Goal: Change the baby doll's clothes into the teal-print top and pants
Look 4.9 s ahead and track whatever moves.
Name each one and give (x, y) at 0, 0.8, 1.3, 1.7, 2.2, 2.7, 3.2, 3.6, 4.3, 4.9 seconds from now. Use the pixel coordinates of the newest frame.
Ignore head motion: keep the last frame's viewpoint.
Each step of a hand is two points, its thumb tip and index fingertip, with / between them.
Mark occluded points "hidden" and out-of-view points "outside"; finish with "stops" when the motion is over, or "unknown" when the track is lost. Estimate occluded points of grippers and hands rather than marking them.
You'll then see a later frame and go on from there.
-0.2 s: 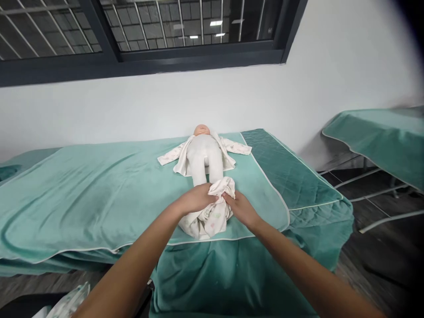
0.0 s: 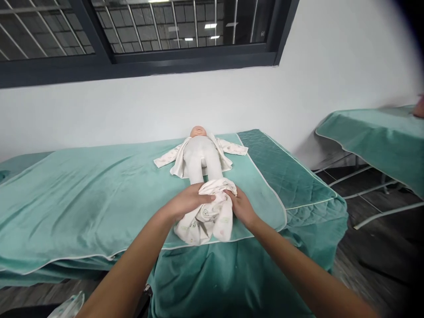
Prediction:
white printed baby pants: (208, 214) (205, 184) (199, 187) (201, 188) (205, 190) (205, 186) (202, 187) (200, 188) (204, 188) (218, 207)
left hand: (216, 198)/(219, 190) (199, 162)/(204, 156) (197, 168)/(197, 163) (190, 162)/(196, 166) (186, 161)/(192, 166) (194, 170)/(196, 163) (189, 164)/(192, 164) (193, 168)/(192, 164) (197, 168)/(199, 168) (209, 200)/(213, 205)
right hand: (224, 190)/(222, 188) (220, 162)/(218, 163) (208, 167)/(204, 160) (196, 162)/(200, 161) (201, 170)/(198, 167) (201, 155)/(196, 153) (196, 165)/(190, 164) (196, 163)/(189, 161) (197, 163)/(192, 163) (207, 186)/(204, 181)

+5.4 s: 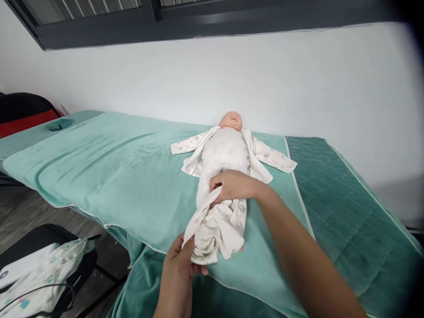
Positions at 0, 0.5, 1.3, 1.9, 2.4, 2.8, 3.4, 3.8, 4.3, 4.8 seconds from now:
white printed baby pants: (217, 226) (216, 221) (212, 195) (212, 198) (214, 206) (214, 206) (214, 206) (214, 206) (214, 207) (215, 196)
white printed long-sleeved baby top: (227, 150) (227, 150) (227, 150) (227, 150) (225, 153) (224, 151) (223, 152) (225, 153) (218, 144) (218, 144)
left hand: (199, 235)/(198, 234) (208, 232)/(205, 225) (196, 173)/(198, 170) (190, 176)/(191, 169) (193, 142)/(192, 147) (196, 136)/(192, 145) (176, 144)/(178, 139) (206, 159)/(205, 161) (195, 175)/(200, 173) (203, 151)/(200, 151)
right hand: (212, 206)/(216, 197) (210, 203)/(220, 194) (216, 179)/(214, 180) (215, 167)/(216, 172) (253, 154)/(256, 156) (247, 150)/(248, 157) (251, 151)/(257, 163) (271, 162)/(276, 170) (233, 184)/(236, 184) (232, 179)/(240, 183)

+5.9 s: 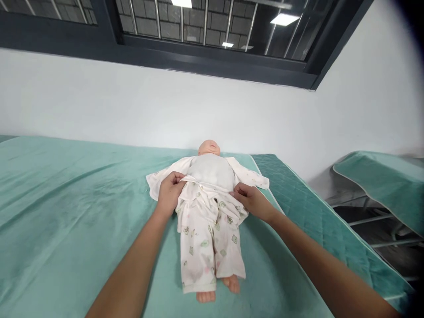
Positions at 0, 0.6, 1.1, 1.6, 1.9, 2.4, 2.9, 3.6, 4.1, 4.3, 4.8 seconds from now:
left hand: (188, 181)/(186, 180) (191, 180)/(189, 183) (194, 180)/(193, 182) (195, 180)/(193, 183) (194, 183)/(195, 180) (189, 183)/(187, 185) (193, 180)/(190, 186) (197, 189)/(198, 185) (192, 178)/(195, 180) stops
right hand: (230, 193)/(238, 198) (224, 169)/(229, 176) (232, 180)/(235, 185) (232, 184)/(233, 187) (233, 192)/(232, 192) (233, 190)/(233, 190) (232, 188)/(232, 187) (230, 186)/(233, 183) (230, 183)/(233, 179) (232, 185)/(233, 178) (234, 188)/(234, 178)

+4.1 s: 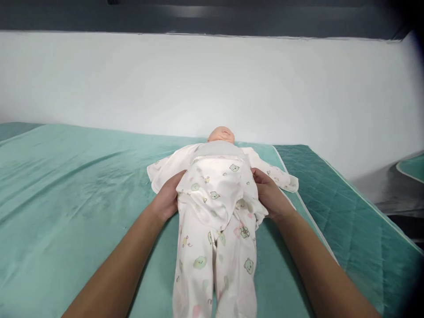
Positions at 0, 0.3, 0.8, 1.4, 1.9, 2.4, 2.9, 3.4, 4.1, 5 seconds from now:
white printed baby pants: (217, 226) (221, 228) (220, 229) (219, 233) (220, 233) (220, 232) (219, 229) (218, 225) (218, 211) (216, 206)
left hand: (193, 174)/(198, 177) (195, 176)/(195, 180) (196, 177)/(196, 179) (195, 190)/(200, 179) (198, 190)/(207, 183) (193, 182)/(199, 180) (194, 166)/(197, 165) (212, 167)/(204, 168) (203, 152)/(197, 156) (197, 152)/(198, 151)
right hand: (242, 184)/(247, 178) (244, 187)/(247, 177) (248, 189)/(248, 177) (247, 184)/(245, 178) (241, 185)/(239, 178) (244, 181)/(242, 178) (249, 172)/(251, 170) (240, 169)/(235, 172) (233, 148)/(234, 154) (228, 148)/(230, 154)

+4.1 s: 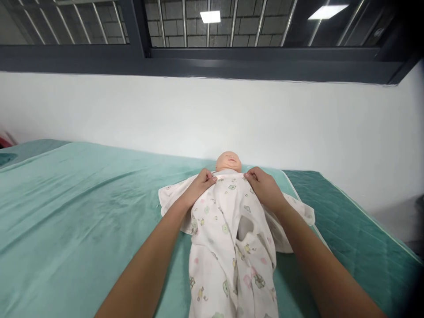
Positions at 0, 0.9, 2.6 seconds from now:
left hand: (217, 177)/(210, 180) (210, 176)/(211, 174) (213, 205)/(214, 196)

